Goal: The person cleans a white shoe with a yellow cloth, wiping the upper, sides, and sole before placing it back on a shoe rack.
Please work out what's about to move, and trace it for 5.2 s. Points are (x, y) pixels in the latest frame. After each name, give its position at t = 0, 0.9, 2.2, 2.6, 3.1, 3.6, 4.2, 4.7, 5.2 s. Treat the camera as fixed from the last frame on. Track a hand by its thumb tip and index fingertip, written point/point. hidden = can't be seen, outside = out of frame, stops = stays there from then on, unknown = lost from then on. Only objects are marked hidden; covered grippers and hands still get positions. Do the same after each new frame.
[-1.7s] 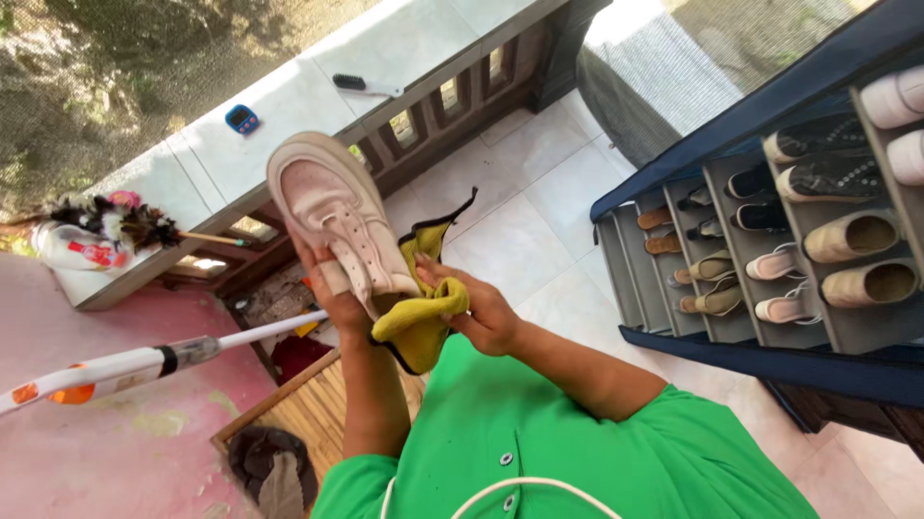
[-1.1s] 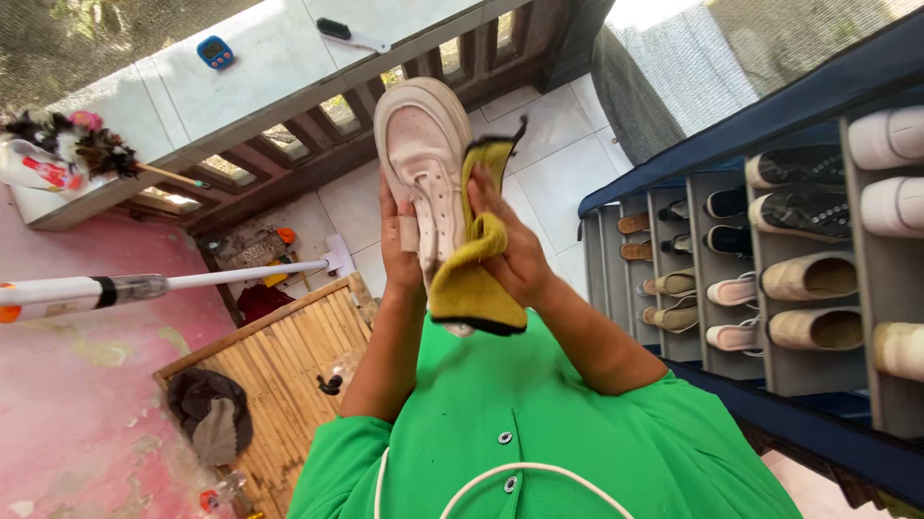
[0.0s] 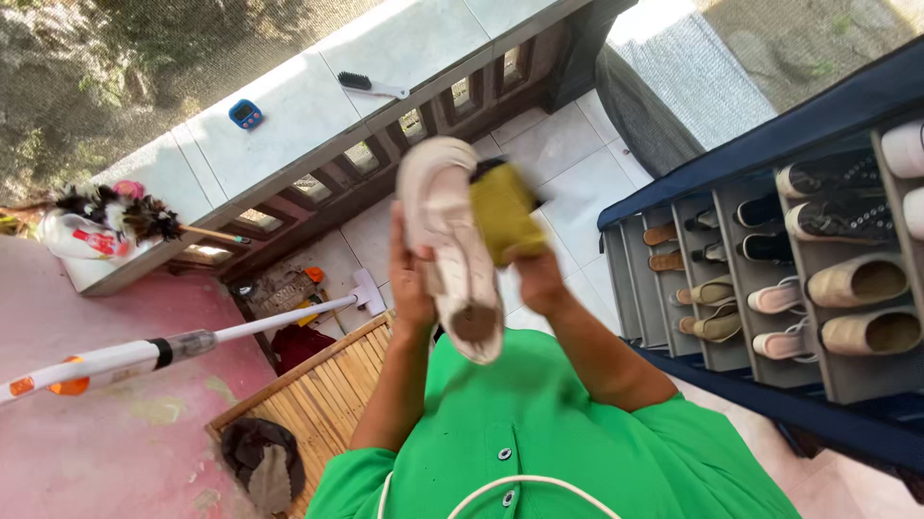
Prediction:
off-white sneaker: (452, 248) (464, 241) (594, 252) (571, 246) (597, 255) (592, 260) (600, 262) (641, 314) (586, 269)
yellow cloth with dark trim: (505, 212) (503, 222) (820, 297) (658, 319) (669, 299) (712, 299) (709, 273) (686, 232) (654, 256)
left hand: (424, 242)/(394, 203) (435, 230)/(413, 190) (614, 294)/(526, 236) (609, 294)/(528, 237) (641, 302)/(540, 250) (626, 301)/(525, 249) (633, 309)/(545, 246) (659, 334)/(601, 259) (590, 300)/(541, 242)
right hand: (539, 230)/(532, 195) (504, 245)/(514, 193) (833, 322)/(860, 285) (670, 361)/(668, 343) (658, 327)/(671, 283) (739, 301)/(712, 295) (718, 335)/(700, 319) (711, 305)/(680, 209) (626, 337)/(630, 292)

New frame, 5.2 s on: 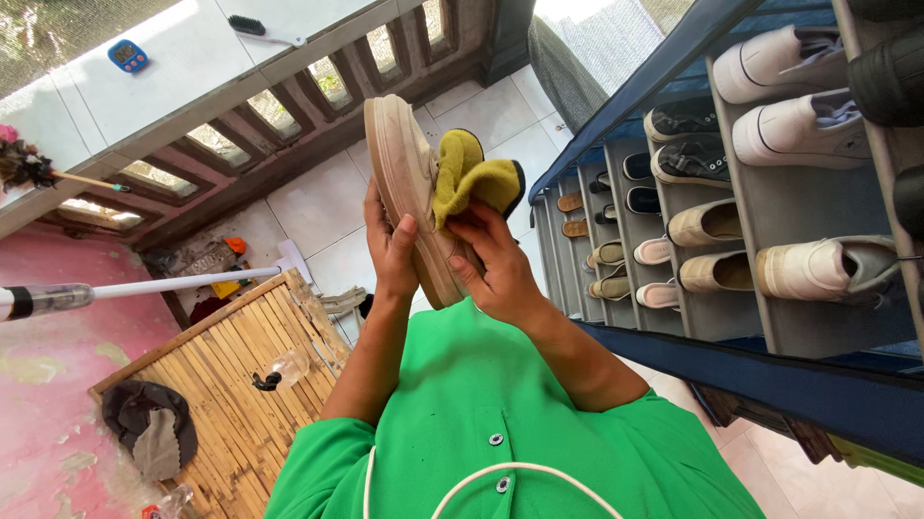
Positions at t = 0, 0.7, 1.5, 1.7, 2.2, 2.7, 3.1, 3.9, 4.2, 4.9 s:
off-white sneaker: (414, 195) (437, 203) (414, 174) (402, 174) (422, 196) (477, 227) (402, 180) (379, 167) (379, 181) (392, 164)
yellow cloth with dark trim: (474, 179) (540, 251) (439, 252) (434, 255) (464, 197) (503, 164) (460, 252) (473, 222) (525, 194) (496, 197)
left hand: (410, 221)/(377, 170) (429, 223)/(388, 169) (441, 229)/(383, 174) (419, 227)/(366, 174) (427, 232)/(379, 174) (465, 252)/(436, 188) (387, 208)/(362, 168) (385, 191)/(326, 175) (350, 193)/(344, 168) (339, 173)/(371, 137)
right hand: (451, 260)/(454, 216) (539, 248)/(541, 239) (431, 266)/(447, 182) (442, 248)/(440, 207) (472, 217)/(467, 188) (503, 181)/(496, 157) (450, 284)/(433, 271) (468, 241)/(463, 245) (525, 220)/(525, 205) (499, 224)/(515, 200)

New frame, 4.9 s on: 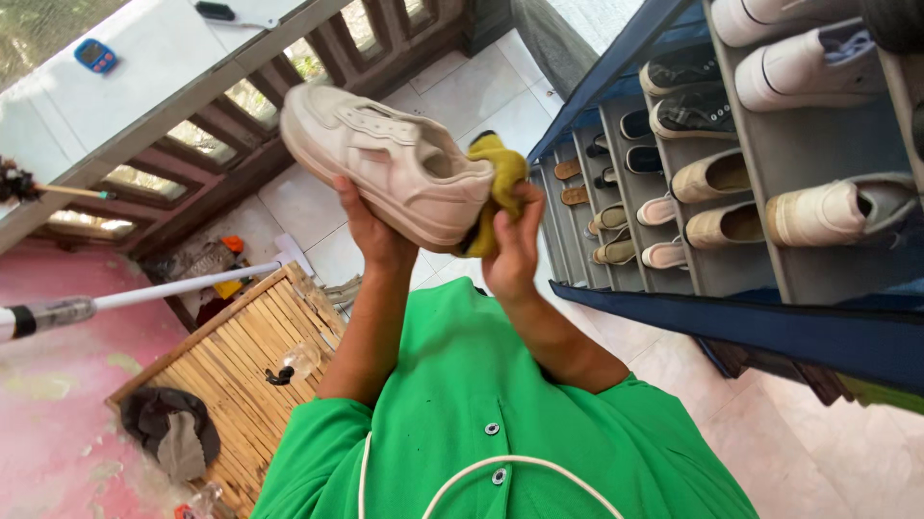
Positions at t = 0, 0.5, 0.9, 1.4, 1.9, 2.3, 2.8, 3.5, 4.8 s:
off-white sneaker: (387, 164) (406, 140) (415, 187) (408, 218) (435, 228) (460, 154) (606, 234) (807, 268) (811, 233)
off-white sneaker: (837, 212) (837, 212) (837, 212) (837, 212) (837, 212) (837, 212) (837, 212) (837, 212) (822, 296)
yellow cloth with dark trim: (497, 187) (424, 190) (451, 109) (461, 169) (477, 217) (464, 259) (618, 285) (719, 316) (716, 317)
left hand: (334, 180)/(363, 139) (353, 148)/(379, 117) (411, 198)/(408, 127) (409, 204)/(414, 136) (429, 213)/(437, 157) (428, 150)/(425, 118) (567, 206)/(570, 170) (681, 290)/(696, 228) (770, 197)/(767, 176)
right hand: (502, 215)/(516, 188) (439, 231)/(433, 217) (473, 162)/(450, 133) (456, 207)/(436, 183) (479, 252)/(461, 224) (483, 300)/(471, 277) (561, 337)/(623, 300) (634, 315)/(708, 315) (741, 294)/(782, 308)

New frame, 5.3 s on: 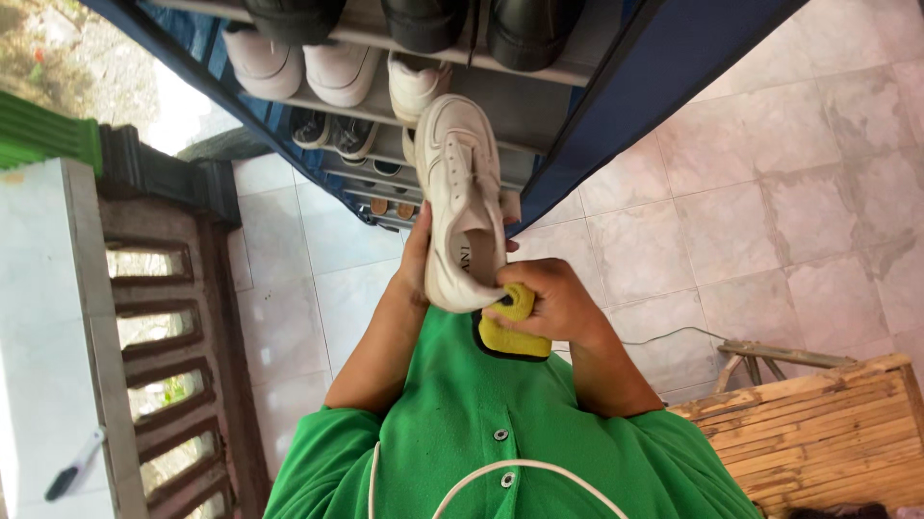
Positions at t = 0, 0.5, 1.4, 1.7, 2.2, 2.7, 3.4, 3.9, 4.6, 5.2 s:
off-white sneaker: (461, 202) (421, 258) (294, 405) (277, 404) (269, 385) (284, 371) (310, 325) (306, 332) (308, 335) (284, 367)
yellow cloth with dark trim: (510, 324) (564, 219) (330, 374) (281, 394) (244, 360) (333, 281) (338, 261) (339, 327) (326, 323) (334, 338)
left hand: (426, 205)/(480, 199) (425, 290)/(395, 245) (310, 421)/(257, 421) (313, 419)/(259, 411) (333, 388)/(246, 419) (336, 363)/(261, 411) (365, 323)/(282, 370) (355, 335)/(284, 363) (342, 351)/(282, 362) (318, 380)/(263, 390)
right hand: (490, 314)/(504, 280) (562, 230)/(594, 179) (314, 378)/(290, 359) (316, 428)/(279, 411) (258, 362)/(219, 340) (321, 279)/(325, 259) (352, 267)/(347, 247) (359, 347)/(327, 326) (330, 315)/(304, 333) (328, 327)/(290, 342)

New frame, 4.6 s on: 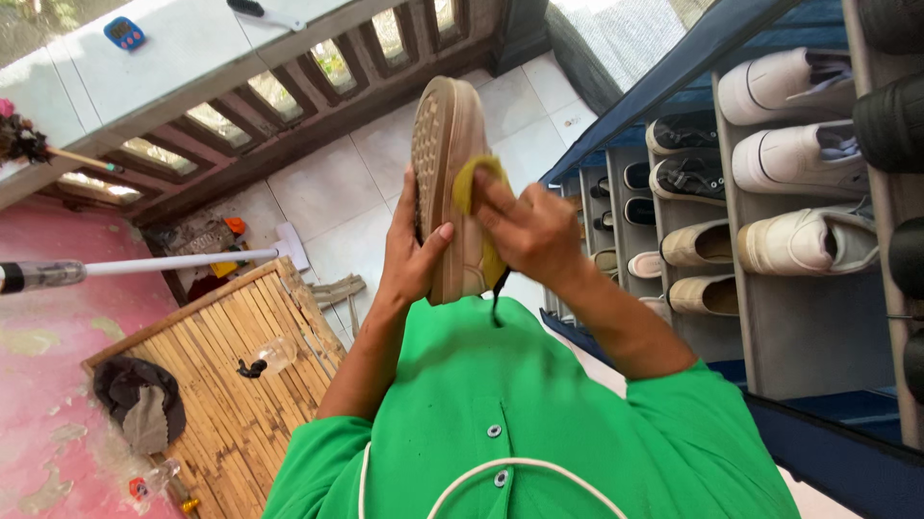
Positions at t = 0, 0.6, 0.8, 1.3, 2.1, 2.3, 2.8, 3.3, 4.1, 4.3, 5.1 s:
off-white sneaker: (452, 187) (418, 176) (389, 168) (357, 162) (271, 124) (218, 127) (192, 107) (200, 118) (196, 103) (220, 123) (269, 166)
yellow cloth with dark trim: (481, 209) (464, 219) (436, 235) (422, 177) (337, 163) (332, 195) (278, 162) (302, 166) (265, 216) (350, 151) (283, 122)
left hand: (450, 228)/(408, 165) (418, 216)/(378, 157) (390, 216)/(350, 154) (355, 206)/(312, 153) (313, 191)/(248, 151) (244, 182)/(190, 153) (207, 162)/(167, 128) (196, 156)/(202, 117) (178, 162)/(190, 102) (184, 184)/(214, 103) (256, 205)/(263, 136)
right hand: (488, 209)/(467, 192) (471, 207)/(450, 178) (447, 232)/(423, 206) (431, 192)/(410, 166) (330, 231)/(334, 174) (320, 246)/(312, 210) (263, 220)/(249, 180) (277, 196)/(331, 140) (284, 217)/(281, 184) (357, 158)/(370, 120) (255, 187)/(255, 132)

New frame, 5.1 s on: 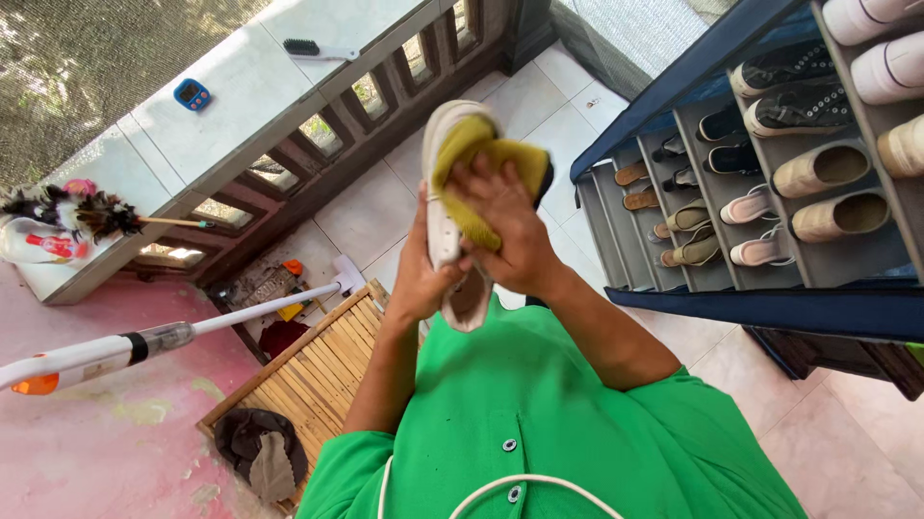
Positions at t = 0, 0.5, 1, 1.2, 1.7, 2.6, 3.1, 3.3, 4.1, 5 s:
off-white sneaker: (452, 216) (468, 252) (485, 237) (477, 241) (480, 225) (493, 227) (407, 176) (485, 223) (472, 210) (494, 234)
yellow cloth with dark trim: (488, 170) (499, 153) (516, 156) (513, 166) (537, 155) (556, 156) (481, 221) (544, 146) (532, 169) (545, 151)
left hand: (460, 259)/(429, 186) (488, 283)/(464, 205) (489, 291)/(471, 205) (485, 287)/(460, 201) (476, 282)/(450, 199) (478, 282)/(466, 203) (397, 228)/(388, 181) (469, 280)/(454, 203) (461, 274)/(436, 195) (492, 287)/(468, 202)
right hand: (463, 241)/(459, 186) (469, 243)/(453, 204) (492, 184)/(478, 161) (488, 210)/(477, 176) (526, 190)/(525, 122) (560, 160)/(555, 95) (475, 257)/(469, 192) (536, 160)/(535, 94) (529, 175)/(530, 101) (546, 159)/(554, 97)

